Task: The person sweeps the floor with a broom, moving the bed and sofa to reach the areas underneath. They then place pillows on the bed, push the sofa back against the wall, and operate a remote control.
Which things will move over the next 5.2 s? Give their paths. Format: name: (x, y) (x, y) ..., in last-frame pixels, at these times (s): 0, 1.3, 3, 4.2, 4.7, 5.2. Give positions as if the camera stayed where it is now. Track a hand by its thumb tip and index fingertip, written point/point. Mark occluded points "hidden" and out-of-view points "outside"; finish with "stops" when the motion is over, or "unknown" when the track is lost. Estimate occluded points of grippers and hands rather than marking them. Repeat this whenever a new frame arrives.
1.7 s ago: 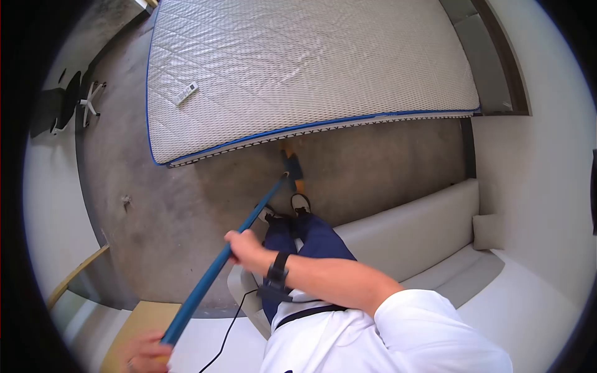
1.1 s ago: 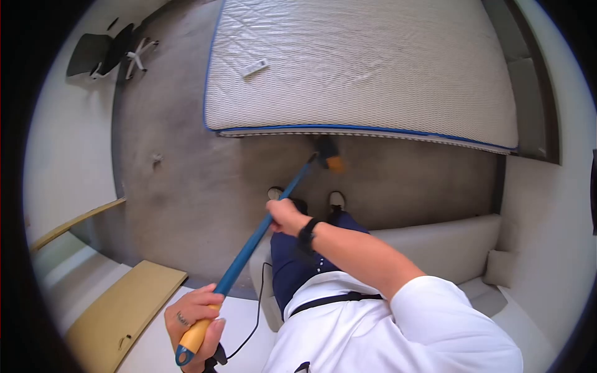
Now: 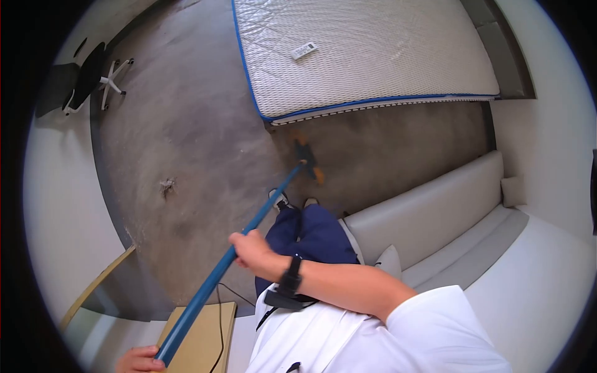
blue and yellow broom: (257, 220) (206, 287) hidden hidden hidden hidden
left hand: outside/(161, 372) (158, 351)/(154, 345) unknown
right hand: (235, 235)/(240, 244) (232, 256)/(233, 262) (79, 51)/(79, 54) unknown

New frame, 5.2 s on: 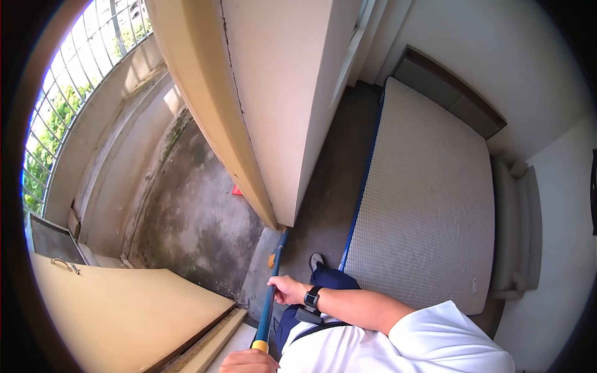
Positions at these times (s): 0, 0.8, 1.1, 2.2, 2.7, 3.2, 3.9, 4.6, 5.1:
blue and yellow broom: (275, 272) (321, 258) (389, 155) (394, 50) (390, 49) (394, 36) (385, 42) (375, 82) (376, 98)
left hand: outside outside (476, 159)/(445, 171) (410, 43)/(406, 42) (400, 39)/(400, 39) (405, 24)/(405, 24) (397, 29)/(397, 29) (398, 53)/(397, 53) (392, 84)/(394, 83)
right hand: (267, 283)/(272, 289) (290, 260)/(298, 265) (349, 182)/(351, 188) (385, 60)/(386, 63) (383, 58)/(383, 59) (386, 48)/(387, 50) (376, 56)/(376, 57) (360, 107)/(361, 110) (363, 112)/(365, 114)

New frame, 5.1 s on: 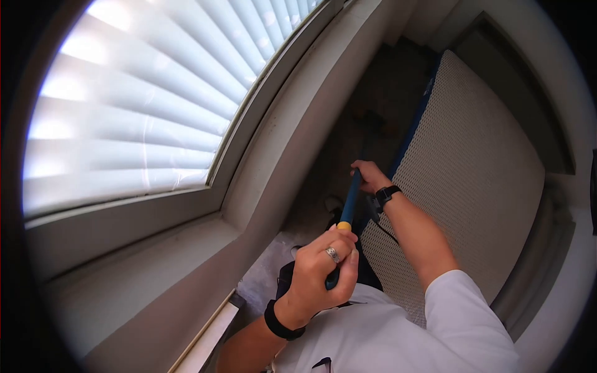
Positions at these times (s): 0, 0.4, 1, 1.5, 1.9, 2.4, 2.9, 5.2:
blue and yellow broom: (354, 186) (274, 306) (256, 326) (219, 365) (227, 362) outside outside hidden
left hand: (344, 263)/(346, 266) outside outside outside outside outside outside unknown
right hand: (351, 164)/(354, 168) (281, 270)/(283, 273) (272, 286)/(275, 291) (231, 341)/(233, 346) (240, 335)/(241, 340) (221, 362)/(222, 366) (206, 370)/outside unknown

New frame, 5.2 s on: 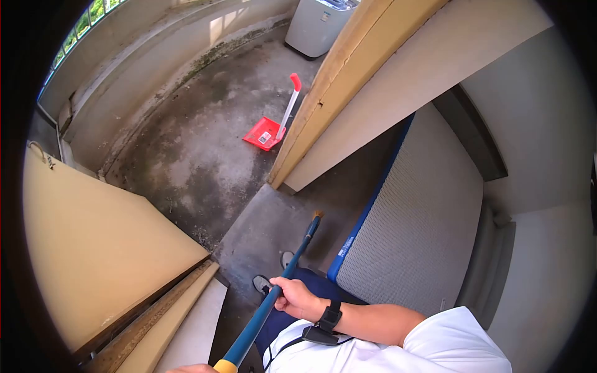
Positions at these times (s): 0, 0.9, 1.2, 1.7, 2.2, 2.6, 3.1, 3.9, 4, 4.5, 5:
blue and yellow broom: hidden (280, 227) (266, 223) (275, 216) (297, 225) (319, 228) (348, 198) (377, 138) (380, 137) (383, 134) (390, 127)

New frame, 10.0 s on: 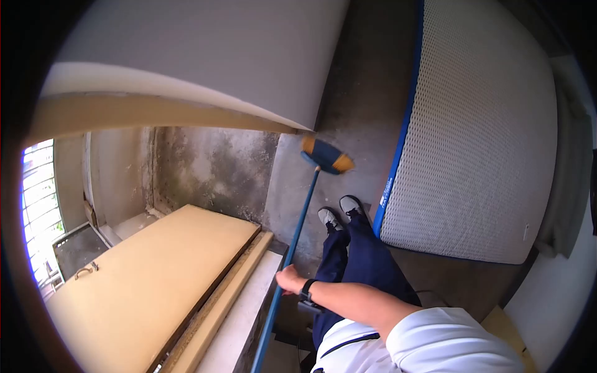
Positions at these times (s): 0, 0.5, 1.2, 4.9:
blue and yellow broom: hidden hidden (204, 291) outside

